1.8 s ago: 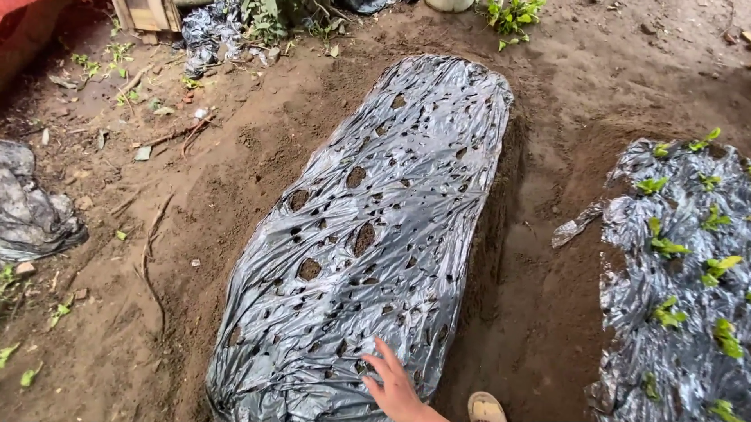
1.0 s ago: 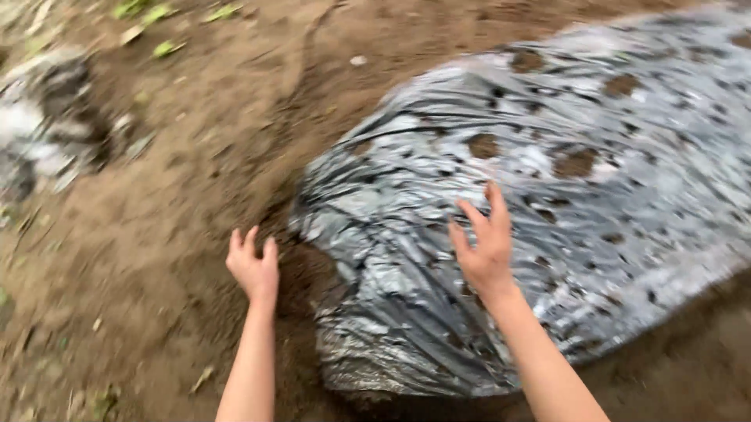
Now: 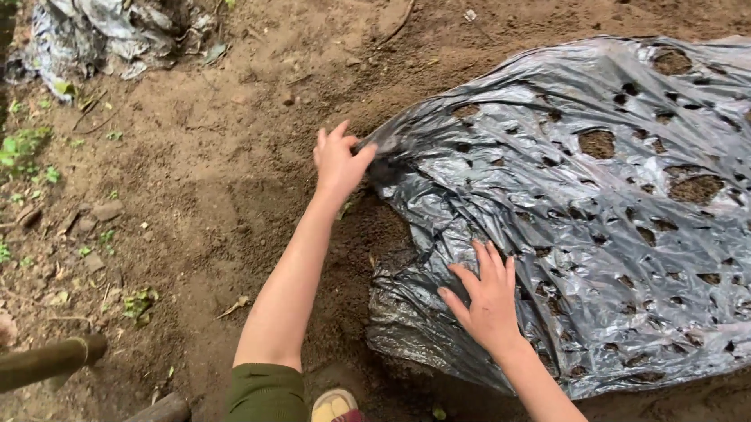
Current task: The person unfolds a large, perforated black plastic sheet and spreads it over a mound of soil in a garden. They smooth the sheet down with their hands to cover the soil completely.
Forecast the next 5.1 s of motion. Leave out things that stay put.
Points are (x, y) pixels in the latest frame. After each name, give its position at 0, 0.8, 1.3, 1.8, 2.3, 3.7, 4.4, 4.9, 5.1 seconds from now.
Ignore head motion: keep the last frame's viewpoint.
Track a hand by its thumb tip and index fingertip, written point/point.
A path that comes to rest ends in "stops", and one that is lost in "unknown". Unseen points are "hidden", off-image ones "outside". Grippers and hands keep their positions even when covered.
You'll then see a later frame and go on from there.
large perforated black plastic sheet: (610, 217) (609, 207) (618, 207) (627, 211) (626, 215) (622, 205) (597, 208) stops
left hand: (376, 146)/(369, 153) (300, 169)/(277, 154) (374, 168)/(342, 148) (383, 109)/(356, 90) (400, 133)/(395, 114) (328, 145)/(303, 141) (371, 210)/(356, 179) (380, 161)/(377, 159) (363, 149)/(362, 151)
right hand: (443, 290)/(452, 268) (520, 201)/(516, 176) (529, 214)/(524, 185) (513, 202)/(503, 178) (511, 215)/(513, 177) (486, 194)/(485, 160) (386, 163)/(387, 156) (426, 272)/(435, 241) (415, 310)/(426, 277)

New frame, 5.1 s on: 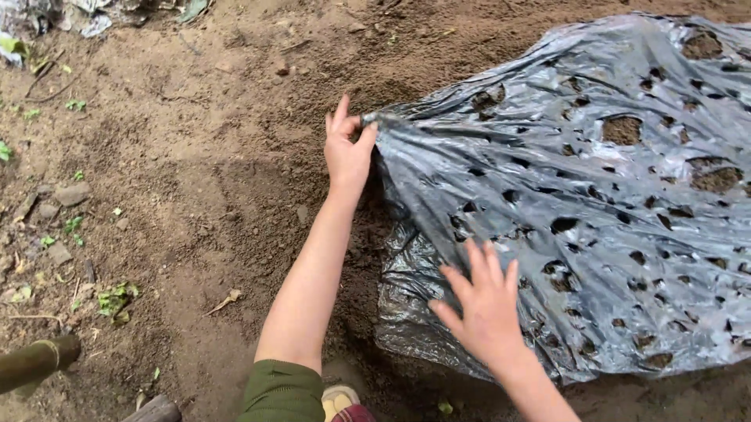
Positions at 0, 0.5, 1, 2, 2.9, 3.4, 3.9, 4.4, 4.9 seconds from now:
large perforated black plastic sheet: (610, 199) (627, 209) (641, 207) (605, 231) (551, 217) (537, 216) (543, 217) (516, 219) (511, 226)
left hand: (374, 125)/(373, 128) (397, 118)/(390, 108) (402, 71)/(401, 72) (297, 192)/(271, 175) (347, 236)/(339, 212) (367, 234)/(355, 199) (390, 209)/(379, 182) (303, 267)/(284, 250) (349, 282)/(332, 256)
right hand: (432, 304)/(445, 269) (422, 332)/(430, 329) (416, 345)/(425, 356) (401, 373)/(399, 384) (395, 252)/(406, 253) (406, 262)/(416, 263) (419, 260)/(428, 260) (397, 265)/(405, 266) (406, 288)/(419, 258)

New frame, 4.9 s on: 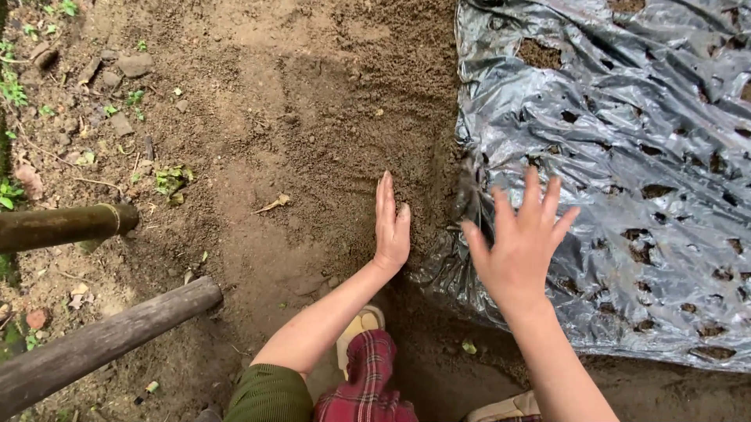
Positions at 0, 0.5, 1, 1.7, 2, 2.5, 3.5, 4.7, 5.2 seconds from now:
large perforated black plastic sheet: (622, 170) (631, 171) (647, 174) (629, 174) (610, 173) (576, 178) (635, 191) (652, 186) (678, 185)
left hand: (403, 205)/(389, 176) (413, 213)/(405, 182) (451, 234)/(443, 204) (363, 154)/(330, 140) (421, 154)/(405, 128) (339, 198)/(317, 175) (487, 329)/(494, 290) (440, 181)/(430, 155) (449, 117)/(441, 118)
right hand: (470, 221)/(494, 190) (449, 296)/(459, 295) (496, 373)/(500, 362) (501, 364)/(504, 348) (500, 367)/(506, 352) (487, 360)/(490, 348) (569, 338)/(574, 323) (457, 341)/(460, 345) (488, 323)/(469, 308)

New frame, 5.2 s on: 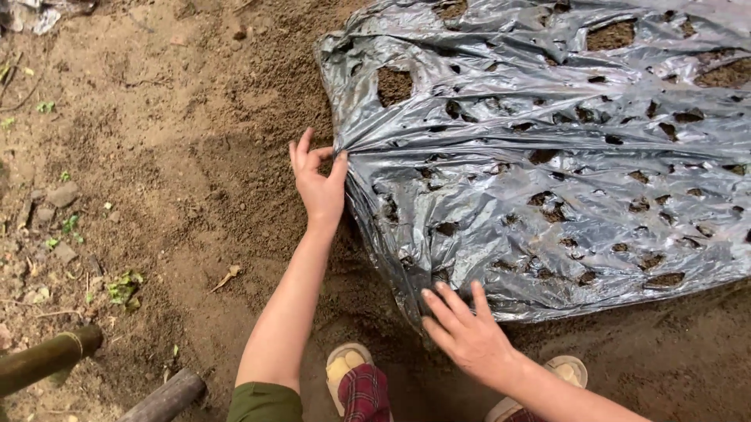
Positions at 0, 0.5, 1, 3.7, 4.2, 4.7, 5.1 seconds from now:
large perforated black plastic sheet: (557, 147) (592, 143) (570, 151) (561, 122) (550, 124) (544, 135) (556, 135)
left hand: (345, 153)/(339, 156) (382, 136)/(367, 102) (460, 324)/(472, 297) (306, 122)/(288, 112) (360, 83)/(340, 77) (372, 160)/(351, 143) (347, 161)/(337, 143)
right hand: (449, 326)/(424, 319) (567, 326)/(577, 315) (667, 285)/(657, 314) unknown

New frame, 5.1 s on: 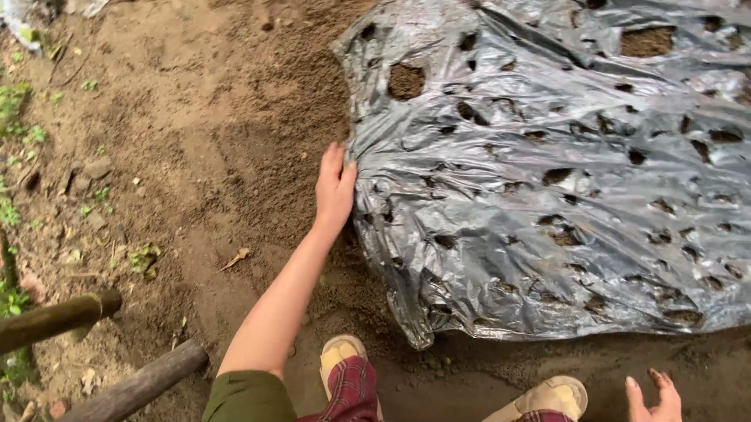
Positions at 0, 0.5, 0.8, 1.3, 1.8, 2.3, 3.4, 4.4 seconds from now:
large perforated black plastic sheet: (569, 152) (673, 162) (673, 162) (686, 177) (669, 174) (670, 168) (704, 172) (628, 151)
left hand: (352, 162)/(345, 143) (441, 252)/(441, 205) (460, 298)/(471, 254) (457, 300)/(471, 261) (562, 337)/(603, 304) (620, 286)/(684, 269) (596, 254)/(672, 252) (492, 330)/(530, 325)
right hand: (630, 374)/(651, 373) (731, 373)/(742, 394) (628, 337)/(662, 306) (648, 338)/(665, 322) (582, 323)/(591, 296) (560, 324)/(562, 305) (574, 311)/(587, 308) (717, 311)/(709, 314)

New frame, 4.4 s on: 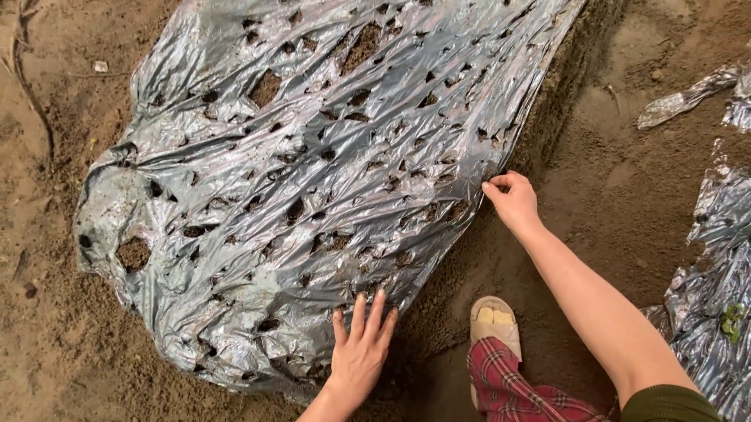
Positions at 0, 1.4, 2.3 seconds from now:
large perforated black plastic sheet: (329, 152) (354, 92) (354, 92)
left hand: (381, 339)/(395, 310) (333, 317)/(328, 288) (324, 315)/(316, 281)
right hand: (484, 183)/(489, 186) (384, 305)/(378, 276) (380, 307)/(382, 277)

